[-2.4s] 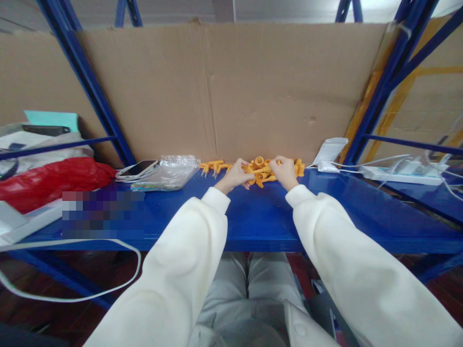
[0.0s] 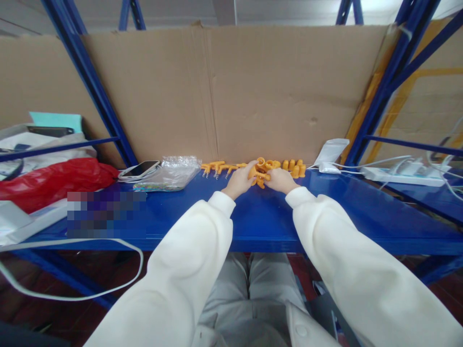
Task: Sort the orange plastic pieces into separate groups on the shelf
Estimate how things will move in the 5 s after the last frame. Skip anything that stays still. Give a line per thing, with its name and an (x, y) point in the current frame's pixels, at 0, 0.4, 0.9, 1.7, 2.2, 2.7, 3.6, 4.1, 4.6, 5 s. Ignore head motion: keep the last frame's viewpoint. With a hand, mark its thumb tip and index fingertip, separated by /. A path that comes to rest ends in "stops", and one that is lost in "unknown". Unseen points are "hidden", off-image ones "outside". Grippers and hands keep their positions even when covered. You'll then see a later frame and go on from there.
orange plastic stem with cap: (254, 173) (255, 169) (253, 170) (249, 174) (249, 176) (251, 169) (245, 167) stops
left hand: (253, 178)/(258, 163) (253, 173)/(257, 157) (253, 176)/(255, 160) (252, 180)/(249, 170) (251, 184)/(246, 174) (248, 175)/(250, 159) (244, 173)/(242, 158) (249, 176)/(243, 165) (249, 177)/(245, 166) (246, 174)/(245, 160)
right hand: (264, 178)/(266, 179) (266, 175)/(267, 176) (267, 175)/(267, 175) (267, 173)/(266, 174) (265, 174)/(264, 175) (263, 174)/(264, 170) (262, 170)/(259, 165) (265, 167)/(260, 164) (266, 169)/(262, 168) (264, 173)/(262, 169)

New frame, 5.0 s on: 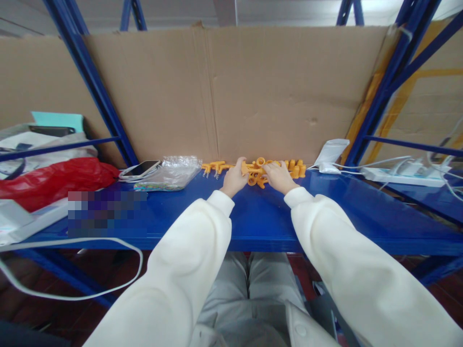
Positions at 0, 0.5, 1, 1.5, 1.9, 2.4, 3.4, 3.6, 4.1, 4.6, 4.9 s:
orange flared plastic tube: (263, 171) (263, 172) (265, 170) (265, 168) (267, 165) (268, 168) (292, 157) (299, 160) (301, 179) (298, 176) (297, 175)
left hand: (246, 174)/(246, 160) (249, 177)/(245, 165) (251, 177)/(246, 170) (253, 176)/(253, 181) (253, 173)/(254, 179) (251, 178)/(245, 167) (250, 175)/(250, 180) (249, 178)/(246, 176) (249, 181)/(244, 173) (248, 180)/(243, 170) (249, 178)/(245, 167)
right hand: (264, 173)/(262, 169) (266, 174)/(263, 171) (270, 168)/(264, 166) (269, 164)/(263, 164) (272, 163)/(265, 161) (271, 169)/(267, 166) (289, 158)/(292, 156) (294, 163)/(299, 162) (297, 175)/(299, 173) (298, 174)/(297, 170) (301, 170)/(302, 165)

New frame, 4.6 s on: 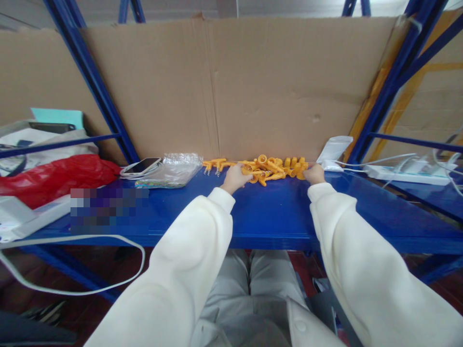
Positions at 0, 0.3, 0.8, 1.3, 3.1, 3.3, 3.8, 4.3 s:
orange plastic stem with cap: (248, 172) (249, 169) (251, 170) (250, 166) (230, 165) stops
left hand: (250, 177)/(246, 167) (251, 176)/(248, 164) (254, 176)/(255, 164) (253, 170)/(250, 161) (237, 165)/(233, 168) (234, 169)/(232, 167) (235, 174)/(240, 169) (239, 179)/(241, 176)
right hand: (301, 171)/(300, 167) (304, 167)/(305, 162) (261, 174)/(268, 181) (258, 175)/(264, 178) (262, 177)/(256, 171) (261, 179)/(256, 173) stops

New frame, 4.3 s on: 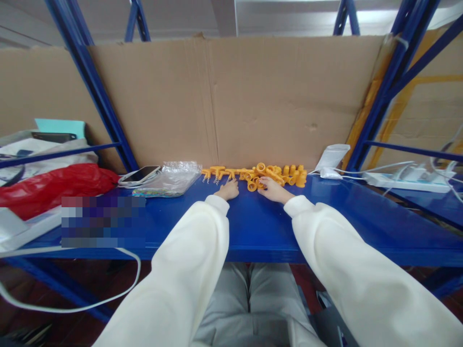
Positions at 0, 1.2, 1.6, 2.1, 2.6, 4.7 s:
orange flared plastic tube: (272, 173) (267, 175) (268, 173) (281, 163) (268, 173) (264, 163)
orange plastic stem with cap: hidden hidden hidden (265, 173) (250, 177) (245, 169)
left hand: (237, 187)/(239, 184) (230, 188)/(234, 186) (231, 187)/(236, 182) (235, 182)/(237, 175) (249, 180)/(253, 172) (244, 172)/(238, 156)
right hand: (257, 189)/(252, 185) (262, 177)/(259, 172) (266, 176)/(265, 175) (277, 165)/(283, 157) (269, 177)/(265, 172) (268, 146)/(269, 160)

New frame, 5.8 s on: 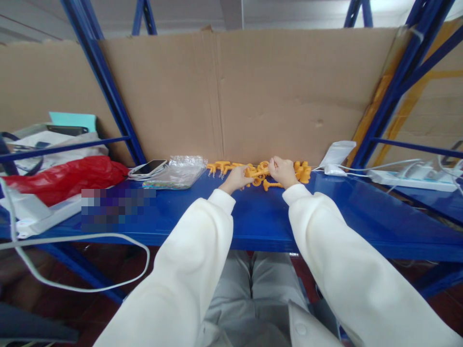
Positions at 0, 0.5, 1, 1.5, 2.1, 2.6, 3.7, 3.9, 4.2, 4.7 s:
left hand: (253, 180)/(253, 172) (249, 173)/(244, 158) (250, 172)/(247, 154) (251, 177)/(249, 169) (241, 175)/(240, 165) (248, 179)/(242, 174) (254, 182)/(247, 188) (255, 181)/(248, 189) (253, 180)/(245, 185) (253, 181)/(243, 182)
right hand: (269, 160)/(270, 168) (265, 158)/(269, 171) (274, 160)/(270, 168) (267, 161)/(268, 168) (260, 176)/(258, 171) (269, 171)/(265, 165) (275, 167)/(266, 163) (274, 165)/(267, 162) (273, 169)/(266, 164) (262, 175)/(259, 170)

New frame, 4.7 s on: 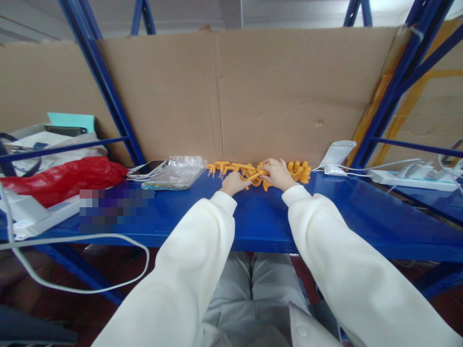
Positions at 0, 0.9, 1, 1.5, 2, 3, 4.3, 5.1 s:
orange flared plastic tube: (265, 172) (267, 170) (266, 170) (265, 168) (266, 169) (278, 168) (298, 166) hidden
right hand: (261, 175)/(258, 170) (269, 176)/(262, 169) (266, 177)/(262, 170) (263, 177)/(259, 175) (268, 174)/(266, 171) (284, 169)/(276, 165) (303, 173)/(294, 169) unknown

